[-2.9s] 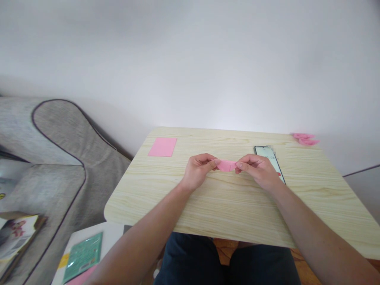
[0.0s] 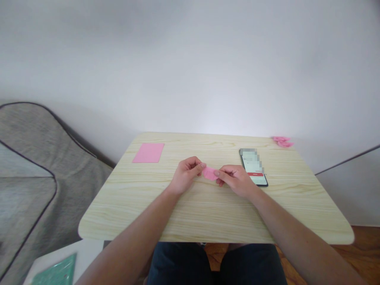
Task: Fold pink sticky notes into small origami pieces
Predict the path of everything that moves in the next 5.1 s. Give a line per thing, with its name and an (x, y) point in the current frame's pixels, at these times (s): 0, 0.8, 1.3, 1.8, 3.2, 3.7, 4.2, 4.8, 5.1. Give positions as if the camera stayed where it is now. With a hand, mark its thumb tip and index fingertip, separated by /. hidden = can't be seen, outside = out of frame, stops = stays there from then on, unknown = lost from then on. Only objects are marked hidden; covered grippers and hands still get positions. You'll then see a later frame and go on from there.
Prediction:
folded pink paper: (210, 173) (214, 174) (211, 177) (211, 182) (219, 170) (220, 172) (221, 173) (221, 175) (220, 177)
left hand: (207, 165)/(202, 172) (208, 163)/(206, 167) (209, 165)/(208, 167) (211, 169)/(210, 171) (214, 178)/(217, 161) (219, 180)/(222, 164) (220, 181)/(224, 165) (220, 182)/(222, 171) (220, 183)/(221, 174)
right hand: (215, 173)/(217, 184) (217, 170)/(214, 173) (215, 173)/(212, 170) (214, 180)/(211, 174) (218, 168)/(221, 171) (217, 172)/(216, 172) (218, 170)/(216, 174) (219, 173)/(221, 170) (217, 176)/(223, 171)

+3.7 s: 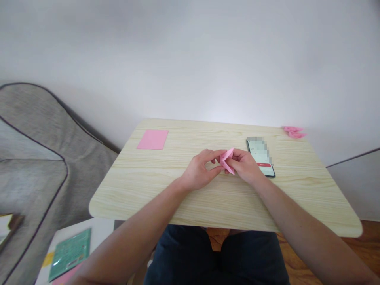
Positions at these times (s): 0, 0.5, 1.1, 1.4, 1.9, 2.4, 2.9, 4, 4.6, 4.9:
folded pink paper: (226, 161) (227, 161) (227, 164) (226, 166) (225, 162) (227, 165) (224, 161) (225, 161) (219, 160) (219, 160)
left hand: (224, 168)/(228, 153) (226, 169)/(230, 154) (225, 170)/(228, 159) (226, 171)/(227, 162) (225, 167)/(226, 159) (224, 166)/(227, 159) (221, 157)/(224, 155) (222, 159)/(220, 155) (215, 160)/(217, 158) (216, 159)/(216, 159)
right hand: (222, 160)/(221, 160) (224, 158)/(221, 162) (225, 161)/(226, 158) (222, 164)/(229, 160) (222, 165)/(227, 162) (222, 163)/(229, 166) (223, 159)/(230, 166) (224, 159)/(225, 160) (219, 161)/(220, 163) (219, 161)/(220, 164)

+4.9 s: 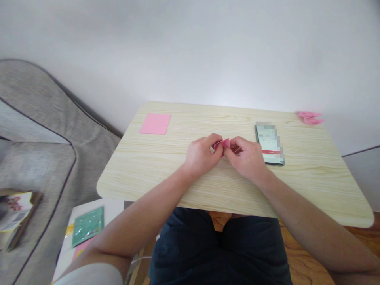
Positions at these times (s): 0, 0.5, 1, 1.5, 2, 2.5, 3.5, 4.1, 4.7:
left hand: (221, 144)/(222, 144) (221, 146)/(220, 146) (219, 147)/(222, 146) (217, 144)/(223, 143) (223, 148)/(223, 142) (224, 145)/(221, 143) (225, 144)/(225, 136) stops
right hand: (225, 147)/(226, 150) (224, 145)/(227, 148) (225, 146)/(227, 148) (225, 146)/(224, 141) (225, 144)/(229, 141) (223, 146)/(226, 146) (232, 143)/(232, 135) (233, 140)/(231, 137) (228, 145)/(232, 135)

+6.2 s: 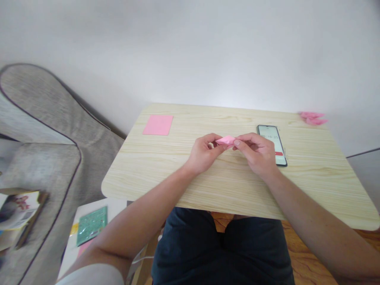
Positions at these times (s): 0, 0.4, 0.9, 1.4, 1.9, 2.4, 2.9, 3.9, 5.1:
folded pink paper: (227, 141) (227, 142) (227, 143) (230, 143) (231, 143) (230, 143) (231, 144) (230, 148) (230, 151)
left hand: (232, 145)/(228, 145) (232, 146)/(228, 146) (234, 145)/(229, 147) (229, 142)/(228, 143) (230, 142)/(229, 146) (230, 143)/(228, 146) (231, 144)/(231, 148) (233, 146)/(231, 152) (228, 144)/(225, 148)
right hand: (235, 143)/(235, 142) (236, 142)/(235, 141) (235, 143)/(234, 141) (236, 140)/(235, 141) (229, 145)/(229, 142) (229, 145)/(229, 144) (231, 144)/(230, 146) stops

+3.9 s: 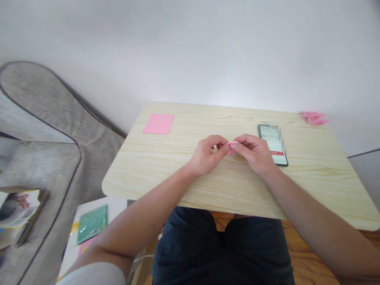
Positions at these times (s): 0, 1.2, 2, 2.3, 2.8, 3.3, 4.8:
folded pink paper: (231, 147) (231, 150) (229, 150) (229, 151) (228, 177) (233, 180) (235, 179)
left hand: (234, 146)/(232, 152) (229, 143)/(226, 148) (228, 143)/(227, 149) (229, 144)/(226, 150) (226, 177)/(224, 170) (229, 182)/(232, 178) (233, 181)/(232, 172)
right hand: (231, 145)/(231, 147) (232, 143)/(231, 147) (231, 145)/(230, 145) (229, 147)/(231, 142) (231, 177)/(236, 177) (237, 185)/(235, 179) (242, 181)/(240, 180)

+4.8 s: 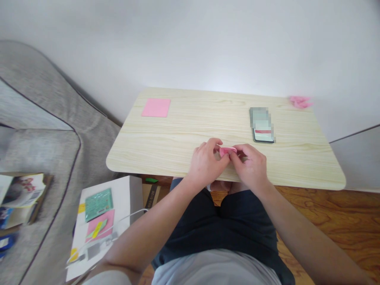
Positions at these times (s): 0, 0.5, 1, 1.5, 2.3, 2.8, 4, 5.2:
left hand: (225, 153)/(223, 146) (224, 148)/(223, 147) (222, 147)/(224, 145) (221, 148)/(226, 146) (222, 152)/(226, 153) (220, 154)/(222, 154) (221, 153)/(224, 151) (219, 150)/(225, 150)
right hand: (232, 151)/(230, 152) (234, 145)/(236, 145) (233, 147)/(233, 144) (234, 149)/(233, 147) (229, 153)/(229, 149) (228, 155)/(229, 155) (232, 154)/(231, 154) (229, 156)/(231, 143)

